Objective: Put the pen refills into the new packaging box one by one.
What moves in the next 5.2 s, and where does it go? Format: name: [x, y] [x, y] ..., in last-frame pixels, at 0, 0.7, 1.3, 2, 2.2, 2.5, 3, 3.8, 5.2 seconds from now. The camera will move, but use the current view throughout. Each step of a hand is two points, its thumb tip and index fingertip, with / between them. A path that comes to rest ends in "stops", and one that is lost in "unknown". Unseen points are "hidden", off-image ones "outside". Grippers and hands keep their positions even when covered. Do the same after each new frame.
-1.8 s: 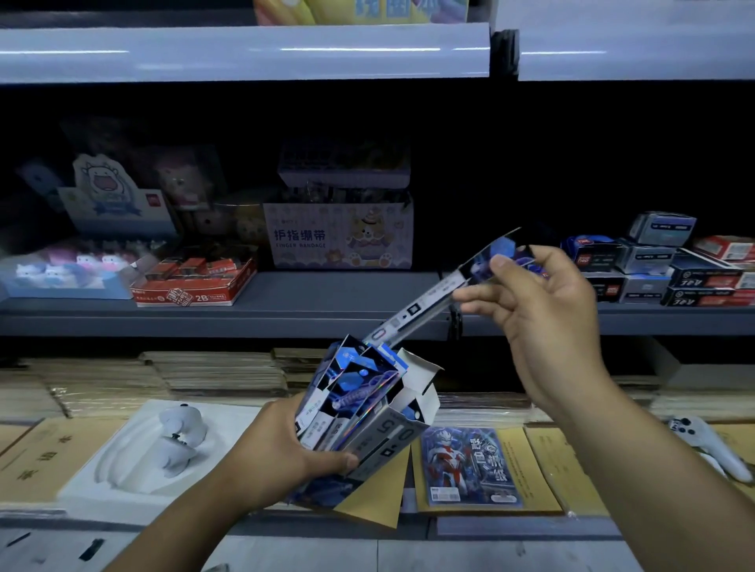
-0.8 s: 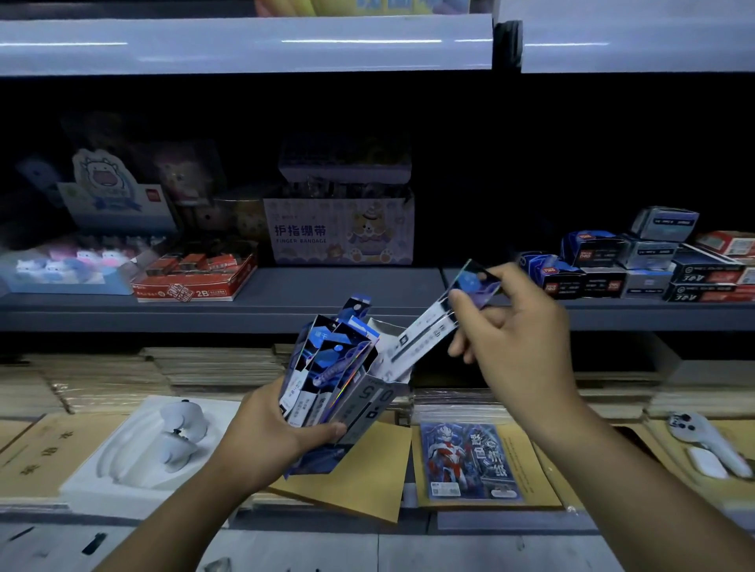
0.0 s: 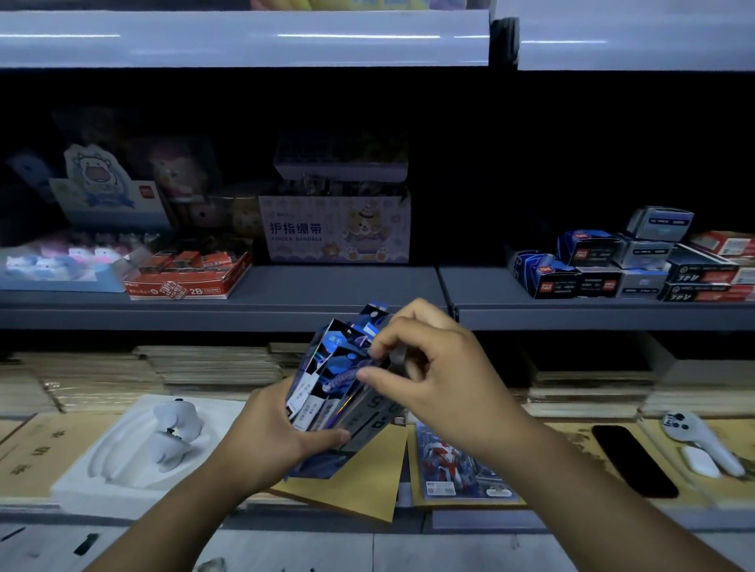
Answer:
gray pen refill box: [360, 420] [372, 419] [390, 415] [388, 408] [381, 407] [366, 399] [364, 404] [388, 429] [353, 411]
bunch of pen refill packets: [327, 377] [334, 378] [350, 367] [349, 366] [342, 377] [322, 369] [326, 370] [351, 391] [321, 376]
blue and white refill packet: hidden hidden hidden [367, 344] [381, 311] [431, 276] [432, 317] hidden hidden
blue and white refill packet: hidden hidden hidden hidden hidden hidden hidden [385, 337] [443, 325]
left hand: [348, 438]/[333, 398] [356, 443]/[340, 402] [374, 433]/[356, 394] [374, 427]/[354, 384] [368, 429]/[346, 387] [351, 420]/[333, 390] [350, 424]/[330, 389] [369, 456]/[353, 410] [339, 432]/[320, 401]
right hand: [359, 370]/[375, 363] [395, 332]/[400, 333] [400, 320]/[402, 331] [397, 320]/[409, 332] [432, 285]/[427, 272] [489, 256]/[488, 261] [474, 291]/[480, 301] [407, 330]/[417, 330] [482, 305]/[490, 299]

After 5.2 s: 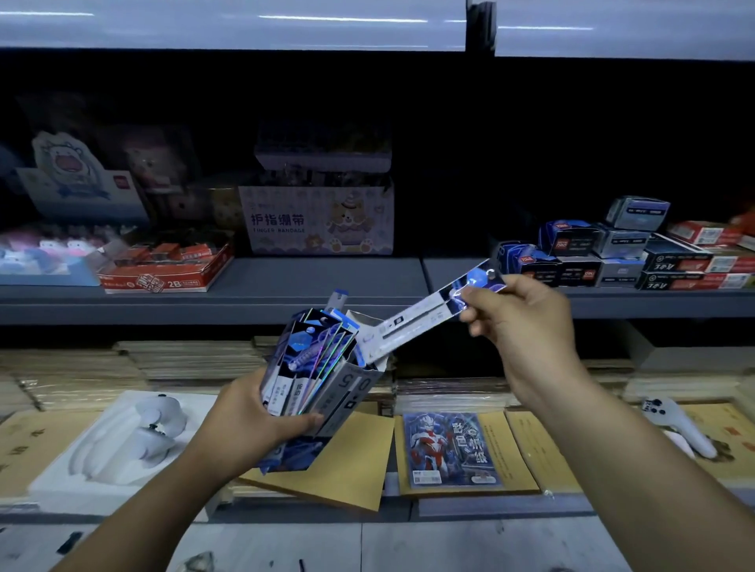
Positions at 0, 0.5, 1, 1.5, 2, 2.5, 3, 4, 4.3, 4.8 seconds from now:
gray pen refill box: [336, 402] [360, 417] [361, 438] [346, 425] [336, 405] [330, 397] [355, 412] [362, 430] [367, 424] [347, 412]
bunch of pen refill packets: [303, 368] [324, 382] [330, 393] [317, 388] [299, 372] [287, 365] [314, 373] [322, 393] [330, 391] [310, 370]
blue and white refill packet: [330, 313] [354, 327] [393, 314] [425, 312] [438, 275] [427, 305] [385, 356] hidden hidden hidden
blue and white refill packet: hidden hidden hidden hidden hidden hidden hidden [324, 383] [344, 359] [416, 317]
left hand: [322, 423]/[303, 393] [339, 443]/[325, 399] [337, 458]/[328, 418] [326, 448]/[315, 408] [320, 428]/[306, 399] [317, 422]/[304, 398] [337, 434]/[324, 396] [350, 446]/[336, 404] [345, 445]/[334, 406] [330, 427]/[314, 400]
right hand: [464, 294]/[471, 289] [388, 325]/[392, 298] [430, 282]/[436, 283] [475, 280]/[486, 270] [503, 255]/[509, 230] [478, 285]/[481, 262] [391, 347]/[398, 326] [348, 363]/[362, 362] [389, 306]/[401, 314] [463, 267]/[466, 264]

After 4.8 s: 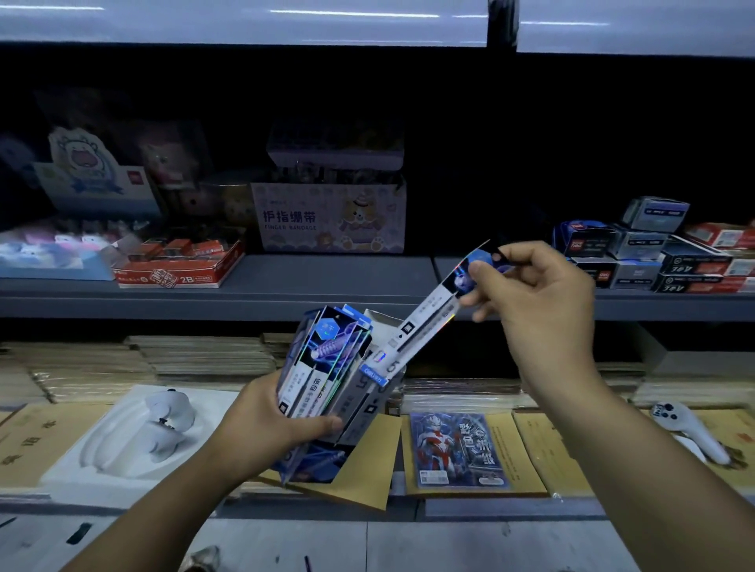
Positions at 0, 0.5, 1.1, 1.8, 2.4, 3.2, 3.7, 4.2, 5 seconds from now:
gray pen refill box: [357, 410] [363, 411] [363, 409] [371, 423] [370, 419] [358, 404] [355, 404] [365, 411] [355, 414]
bunch of pen refill packets: [321, 368] [324, 373] [324, 370] [331, 384] [329, 379] [317, 369] [316, 368] [327, 377] [317, 388]
blue and white refill packet: [316, 368] [320, 373] [321, 370] [334, 383] [367, 341] [428, 314] [382, 358] hidden hidden
blue and white refill packet: hidden hidden hidden hidden hidden hidden hidden [327, 381] [384, 304]
left hand: [340, 425]/[325, 398] [344, 430]/[328, 398] [346, 430]/[329, 395] [354, 442]/[339, 402] [351, 435]/[337, 402] [340, 423]/[325, 394] [337, 423]/[325, 393] [347, 433]/[333, 400] [336, 431]/[323, 403]
right hand: [478, 267]/[482, 264] [479, 272]/[487, 275] [398, 342]/[399, 333] [368, 352]/[374, 332] [421, 294]/[425, 302] [473, 280]/[486, 280] [382, 358]/[389, 359] [388, 337]/[382, 338] [460, 272]/[465, 278]

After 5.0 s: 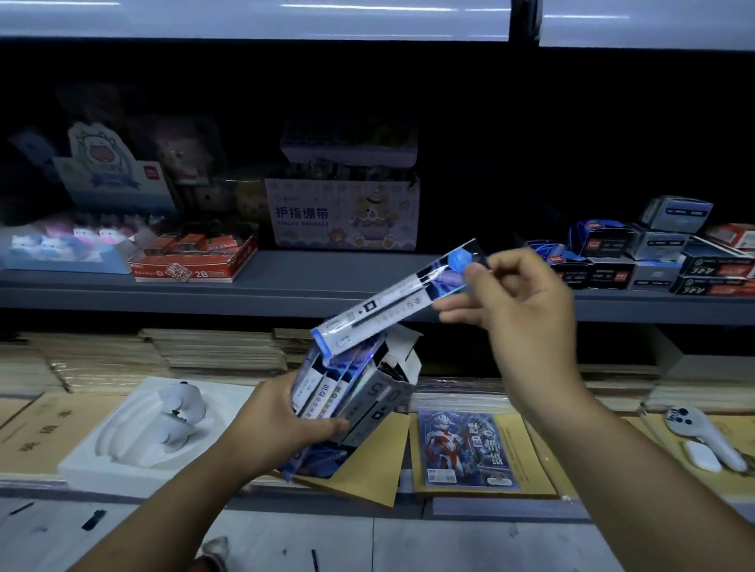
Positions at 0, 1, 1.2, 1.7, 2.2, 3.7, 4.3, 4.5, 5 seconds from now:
gray pen refill box: [366, 410] [358, 392] [363, 397] [363, 400] [360, 393] [368, 392] [375, 406] [378, 415] [379, 415]
bunch of pen refill packets: [328, 384] [319, 358] [325, 362] [327, 365] [324, 360] [330, 360] [337, 373] stops
blue and white refill packet: [398, 302] [450, 302] [430, 310] [429, 312] [431, 317] [400, 351] hidden hidden hidden
left hand: [347, 427]/[334, 399] [342, 412]/[324, 389] [345, 415]/[328, 389] [344, 419]/[328, 391] [343, 412]/[325, 388] [348, 410]/[326, 389] [357, 423]/[340, 398] stops
right hand: [475, 271]/[480, 277] [504, 277]/[500, 272] [475, 284]/[471, 278] [475, 274]/[472, 267] [482, 281]/[475, 279] [421, 348]/[403, 347] [374, 347]/[378, 339] [372, 355]/[377, 334] [377, 352]/[375, 329]

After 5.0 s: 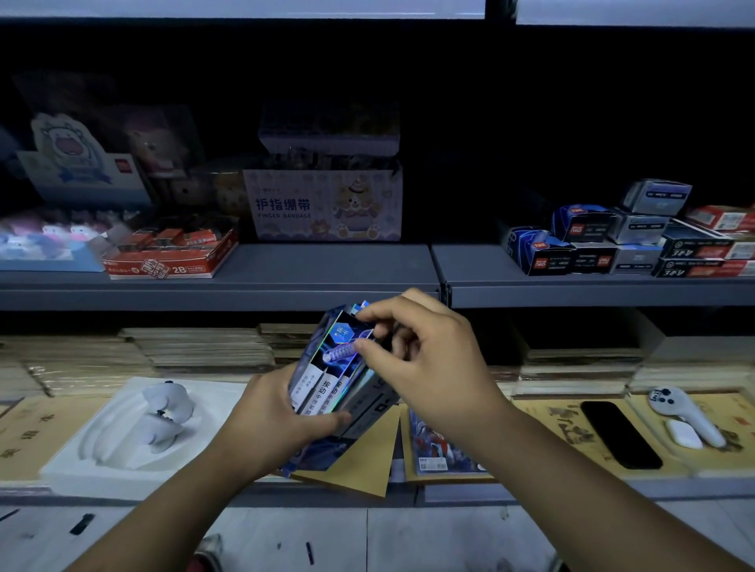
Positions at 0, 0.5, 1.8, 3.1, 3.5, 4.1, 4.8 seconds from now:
gray pen refill box: [366, 407] [372, 411] [346, 379] [363, 389] [360, 393] [365, 406] [345, 376]
bunch of pen refill packets: [326, 368] [333, 372] [305, 349] [324, 354] [325, 358] [333, 366] [295, 348]
blue and white refill packet: [328, 372] [336, 375] [450, 279] hidden hidden hidden hidden
blue and white refill packet: hidden hidden [306, 349] [326, 358] [329, 360] [339, 370] [422, 280]
left hand: [348, 419]/[333, 393] [357, 424]/[340, 393] [330, 402]/[309, 379] [343, 408]/[323, 381] [342, 414]/[323, 386] [351, 420]/[332, 391] [326, 395]/[300, 383]
right hand: [360, 343]/[358, 320] [361, 338]/[367, 345] [484, 262]/[482, 268] [392, 343]/[381, 344] [397, 325]/[386, 328] [360, 344]/[375, 343] [456, 269]/[465, 260]

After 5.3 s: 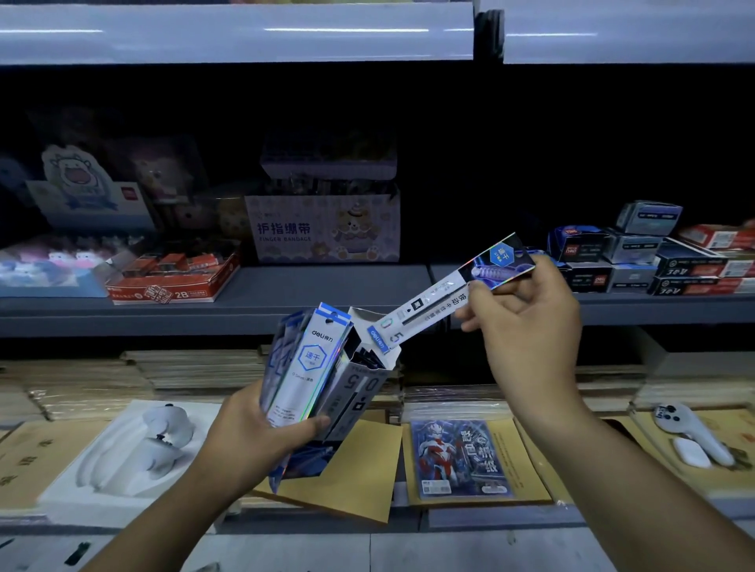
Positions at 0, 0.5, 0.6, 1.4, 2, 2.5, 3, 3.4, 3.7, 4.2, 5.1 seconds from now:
gray pen refill box: [346, 401] [354, 399] [356, 395] [359, 401] [363, 399] [378, 422] [373, 414] [403, 457] [416, 463] [385, 449] [351, 419]
bunch of pen refill packets: [298, 370] [305, 369] [305, 367] [313, 374] [307, 369] [334, 388] [322, 377] [359, 423] [371, 426] [344, 401] [311, 388]
blue and white refill packet: [446, 295] [399, 335] [386, 346] hidden hidden hidden hidden hidden hidden hidden hidden
blue and white refill packet: [309, 367] [314, 365] [315, 362] [324, 370] [317, 364] [345, 386] [334, 370] [378, 429] [391, 435] [412, 385] [485, 353]
left hand: [323, 423]/[306, 401] [333, 423]/[314, 400] [338, 421]/[314, 404] [340, 424]/[317, 402] [341, 425]/[325, 396] [359, 447]/[342, 415] [355, 437]/[337, 416] [378, 483]/[367, 449] [392, 484]/[375, 455] [365, 469]/[352, 441] [340, 431]/[322, 413]
right hand: [477, 287]/[491, 286] [417, 311]/[420, 337] [393, 339]/[405, 370] [401, 357]/[390, 361] [398, 353]/[395, 349] [408, 386]/[402, 384] [413, 356]/[423, 342] [399, 402]/[411, 370] [422, 381]/[434, 391] [476, 330]/[470, 334] [531, 337]/[543, 303]

